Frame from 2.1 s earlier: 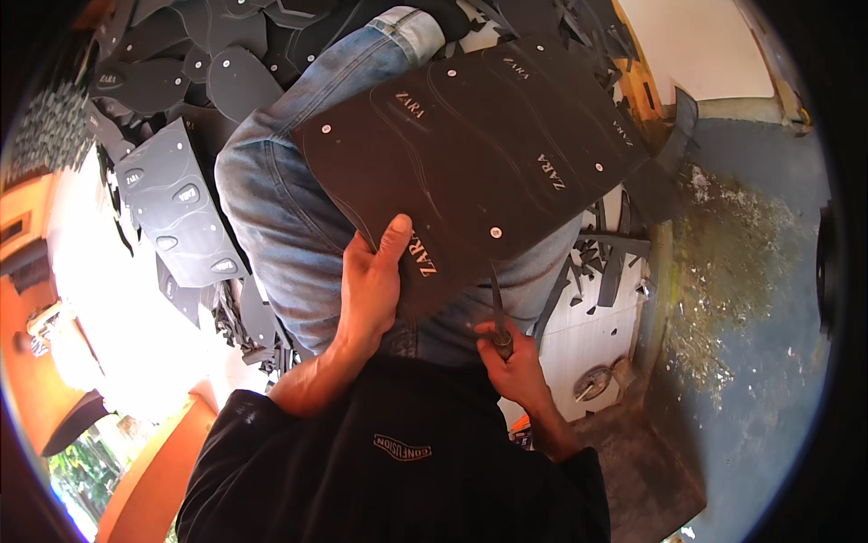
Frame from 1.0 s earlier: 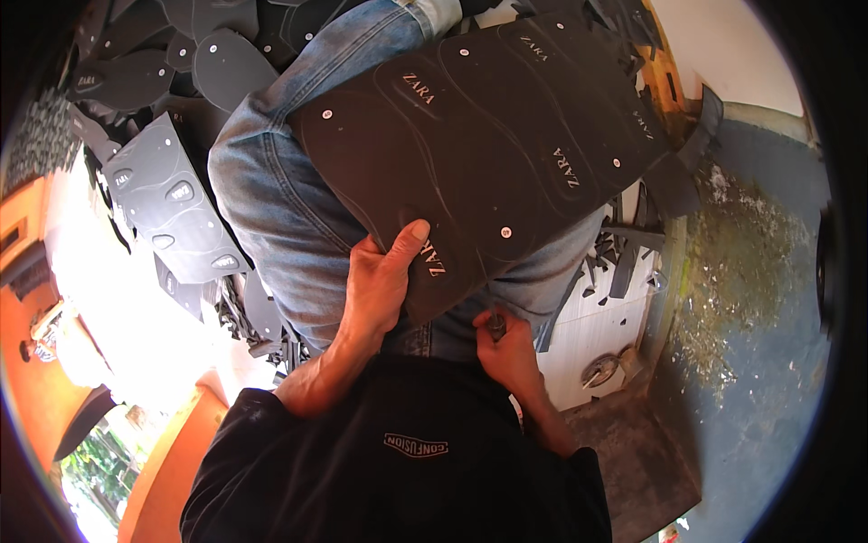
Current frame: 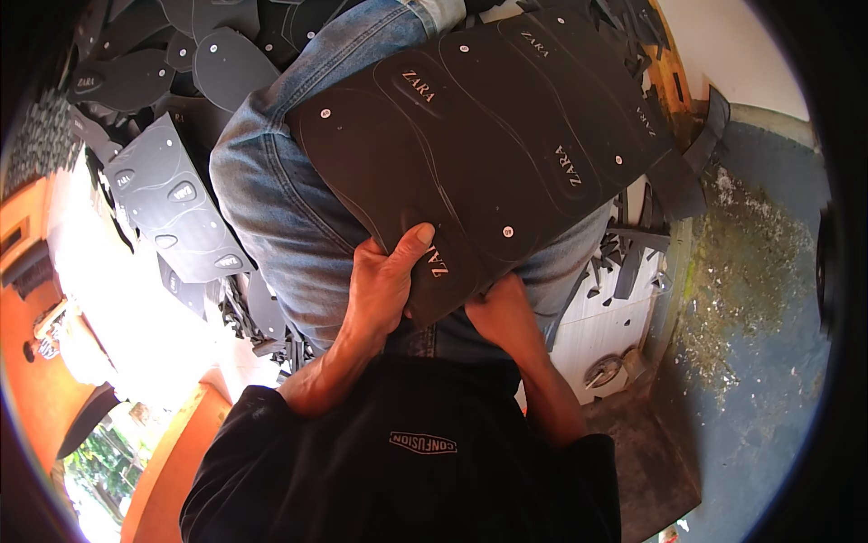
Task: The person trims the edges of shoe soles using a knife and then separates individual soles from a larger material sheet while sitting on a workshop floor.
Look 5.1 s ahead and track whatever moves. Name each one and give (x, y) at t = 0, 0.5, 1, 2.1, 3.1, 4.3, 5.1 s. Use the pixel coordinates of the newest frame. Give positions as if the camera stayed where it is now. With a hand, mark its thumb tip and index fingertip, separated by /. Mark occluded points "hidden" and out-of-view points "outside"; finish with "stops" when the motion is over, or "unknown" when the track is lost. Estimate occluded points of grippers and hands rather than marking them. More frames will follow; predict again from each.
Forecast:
knife with pointed steel blade: hidden hidden hidden hidden (438, 131) (429, 169) (603, 279)
black ZARA sole sheet: (483, 152) (483, 148) (483, 147) (482, 154) (585, 112) stops
black ZARA shoe sole: hidden hidden hidden hidden (350, 251) (382, 311) (454, 195)
left hand: (423, 223)/(432, 230) (424, 220)/(432, 230) (422, 218)/(432, 228) (408, 227)/(426, 236) (344, 294)/(359, 269) (383, 233)/(404, 234) (503, 251)/(515, 225)
right hand: (465, 286)/(466, 265) (425, 267)/(439, 229) (418, 251)/(435, 212) (440, 208)/(443, 183) (373, 202)/(377, 200) (428, 204)/(447, 206) (569, 289)/(573, 312)

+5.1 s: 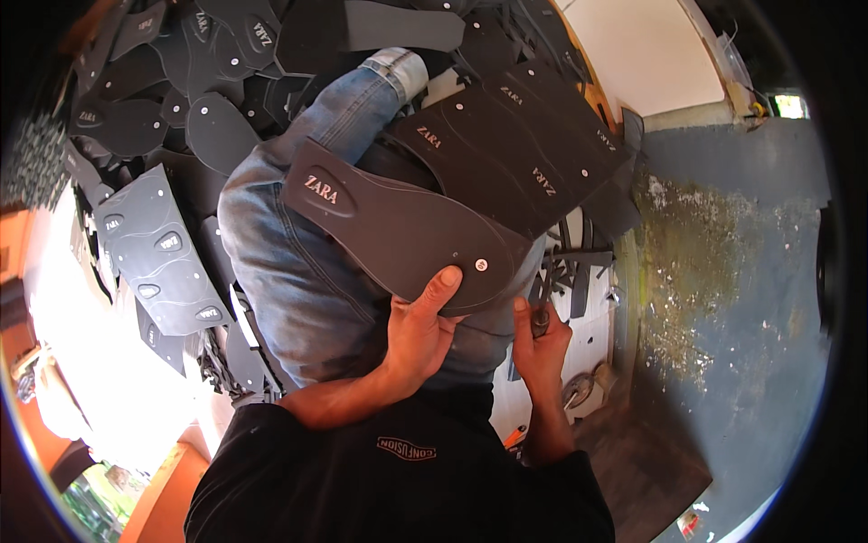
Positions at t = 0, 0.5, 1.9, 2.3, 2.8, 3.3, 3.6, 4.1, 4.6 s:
knife with pointed steel blade: (545, 291) (495, 310) (421, 184) (556, 215) (521, 298) (481, 277) (524, 259) (514, 260) (542, 279)
black ZARA shoe sole: (404, 231) (392, 258) (345, 334) (344, 156) (395, 232) (379, 255) (387, 226) hidden hidden
left hand: (447, 270)/(455, 251) (428, 305)/(431, 290) (344, 241)/(361, 252) (408, 248)/(425, 219) (460, 266)/(462, 251) (445, 306)/(449, 298) (423, 322)/(427, 305) (130, 138)/(143, 120) (494, 191)/(480, 189)
right hand: (516, 304)/(525, 325) (486, 320)/(498, 333) (387, 231)/(393, 242) (484, 224)/(485, 242) (502, 312)/(516, 339) (475, 298)/(492, 310) (498, 286)/(503, 301) (488, 281)/(495, 288) (505, 306)/(507, 307)

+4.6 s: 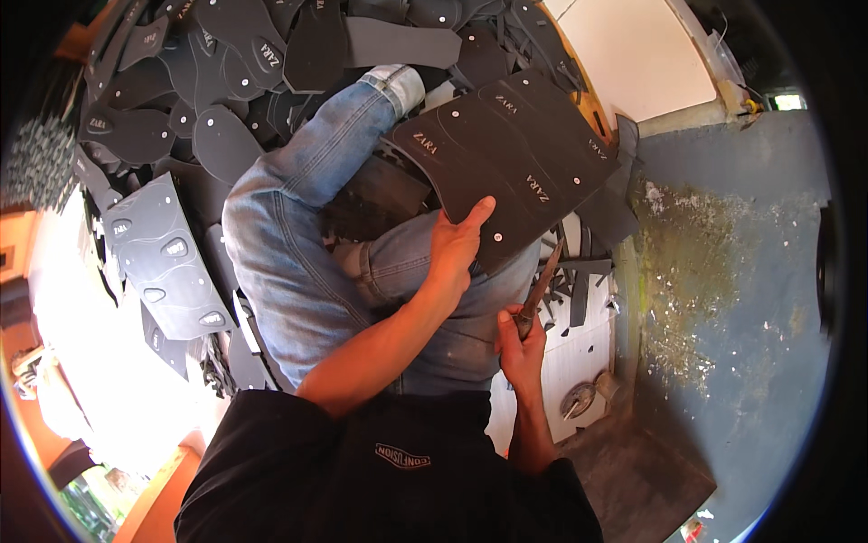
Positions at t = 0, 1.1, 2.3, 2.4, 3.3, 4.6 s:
knife with pointed steel blade: (540, 288) (479, 367) (454, 356) hidden hidden hidden
black ZARA sole sheet: (507, 160) (443, 258) (441, 238) (443, 240) (430, 242) (425, 248)
left hand: (491, 202)/(478, 200) (393, 315)/(386, 292) (393, 321)/(379, 289) (392, 321)/(379, 289) (386, 325)/(374, 288) (383, 329)/(374, 294)
right hand: (503, 315)/(505, 316) (466, 398)/(466, 391) (438, 354)/(443, 346) (431, 352)/(438, 341) (427, 332)/(430, 297) (399, 285)/(406, 260)

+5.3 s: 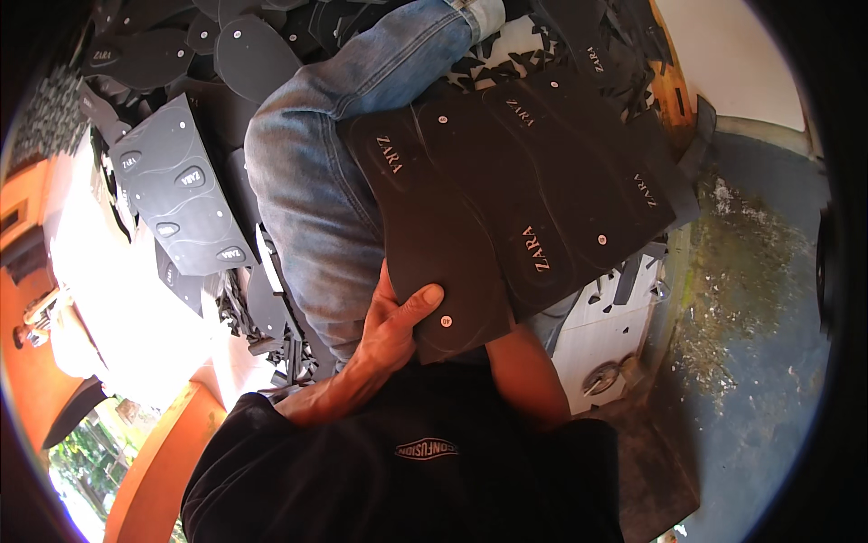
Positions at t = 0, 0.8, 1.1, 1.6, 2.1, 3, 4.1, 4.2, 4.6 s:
knife with pointed steel blade: hidden hidden hidden (483, 29) (521, 278) (435, 160) (583, 240) (581, 242) (564, 227)
black ZARA sole sheet: (509, 201) (493, 130) (514, 136) (561, 99) stops
black ZARA shoe sole: hidden (366, 207) (388, 210) (363, 258) (354, 281) (383, 298) (491, 125) (489, 128) (459, 149)
left hand: (434, 288)/(426, 242) (369, 278)/(367, 232) (384, 287)/(388, 233) (308, 310)/(338, 263) (329, 200)/(334, 160) (399, 207)/(414, 208) (567, 155)/(575, 165) (565, 156)/(571, 167) (539, 184)/(544, 189)
right hand: (435, 220)/(447, 204) (424, 142)/(435, 136) (421, 119)/(432, 116) (416, 101)/(426, 106) (496, 284)/(511, 303) (432, 192)/(444, 194) (565, 249)/(567, 277) (563, 248)/(566, 276) (545, 239)/(549, 261)

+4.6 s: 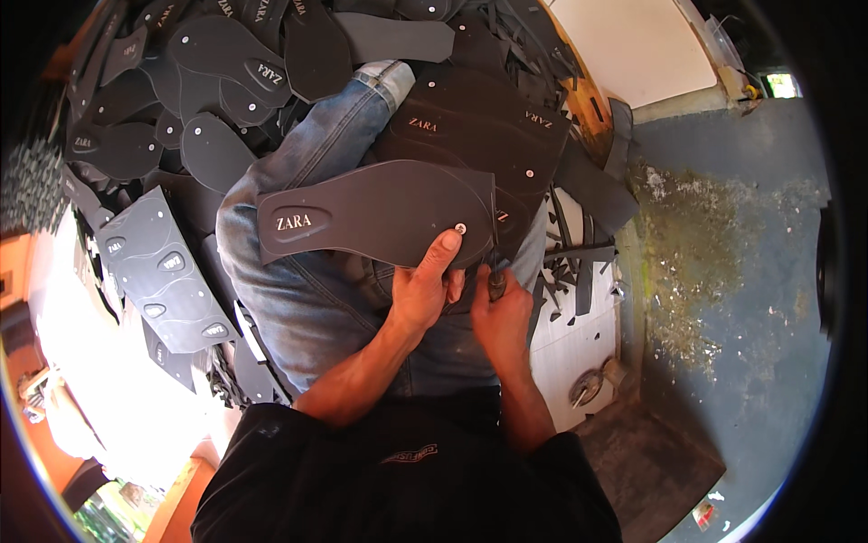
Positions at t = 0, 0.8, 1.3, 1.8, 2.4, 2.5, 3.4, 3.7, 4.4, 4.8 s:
knife with pointed steel blade: (495, 258) (512, 315) (503, 258) (431, 311) (356, 249) (391, 207) (503, 313) (500, 326) (503, 256) (539, 269)
black ZARA shoe sole: (380, 214) (402, 259) (377, 301) (339, 347) (337, 362) (337, 361) (376, 249) (375, 263) (149, 80) hidden
left hand: (449, 228)/(459, 231) (462, 293)/(468, 293) (425, 367)/(432, 351) (318, 257)/(333, 263) (338, 278)/(348, 279) (336, 277)/(348, 279) (441, 282)/(450, 274) (440, 297)/(449, 290) (165, 97)/(183, 99) (389, 225)/(401, 226)
right hand: (479, 272)/(488, 291) (501, 333)/(510, 350) (459, 300)/(460, 309) (414, 328)/(437, 340) (370, 275)/(382, 277) (375, 256)/(383, 266) (488, 329)/(504, 353) (485, 340)/(496, 359) (480, 291)/(492, 306) (504, 287)/(509, 307)

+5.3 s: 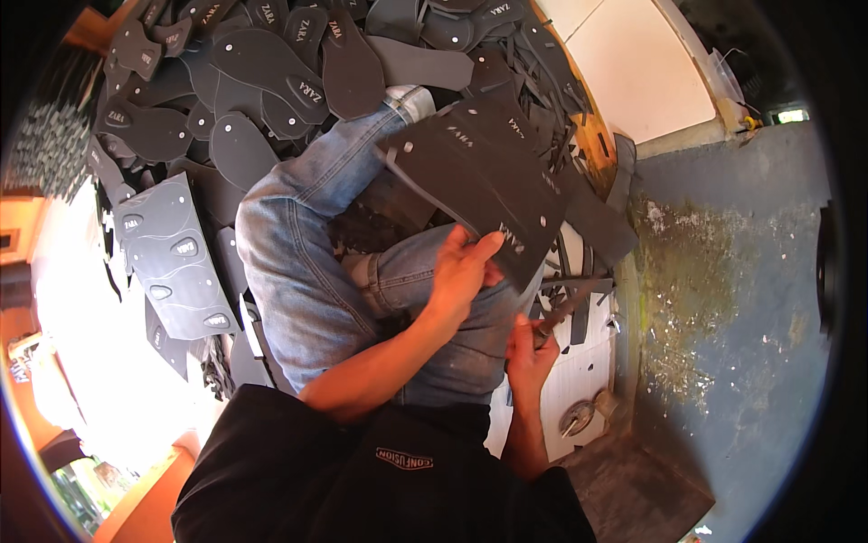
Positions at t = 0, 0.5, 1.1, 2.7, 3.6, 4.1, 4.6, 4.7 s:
knife with pointed steel blade: (559, 312) (550, 326) (473, 372) hidden hidden hidden hidden hidden
black ZARA sole sheet: (481, 179) (447, 243) (430, 250) (423, 249) (423, 251) (419, 254) (455, 246) (456, 248)
left hand: (499, 234)/(491, 236) (412, 289)/(412, 282) (405, 297)/(418, 295) (408, 309)/(417, 320) (408, 307)/(416, 321) (398, 312)/(411, 315) (388, 319)/(403, 323) (387, 322)/(402, 324)
right hand: (525, 316)/(524, 332) (512, 324)/(506, 337) (460, 393)/(475, 407) (416, 343)/(422, 317) (406, 321)/(417, 295) (410, 290)/(420, 268) (412, 267)/(421, 249) (413, 265)/(422, 247)

